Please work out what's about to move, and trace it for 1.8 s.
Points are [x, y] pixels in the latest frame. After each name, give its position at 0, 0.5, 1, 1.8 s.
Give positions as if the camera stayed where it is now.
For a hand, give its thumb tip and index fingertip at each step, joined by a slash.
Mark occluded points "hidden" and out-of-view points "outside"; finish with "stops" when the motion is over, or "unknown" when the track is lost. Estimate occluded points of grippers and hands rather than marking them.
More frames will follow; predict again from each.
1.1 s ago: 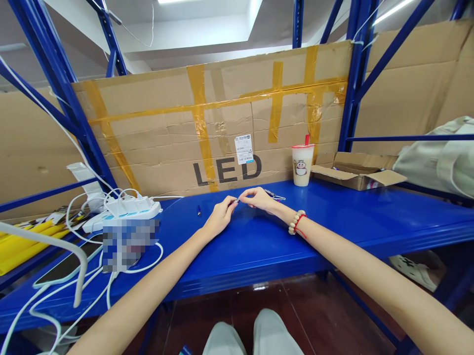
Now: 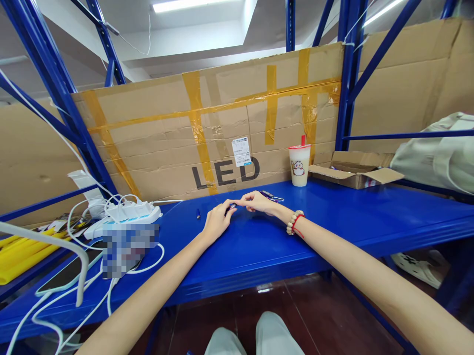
small blue pen: [232, 205] [232, 208] [232, 214] [234, 215]
left hand: [234, 209]/[237, 204] [234, 211]/[236, 208] stops
right hand: [236, 201]/[243, 209] [237, 204]/[239, 209] [236, 212]/[237, 214] [237, 217]/[240, 217]

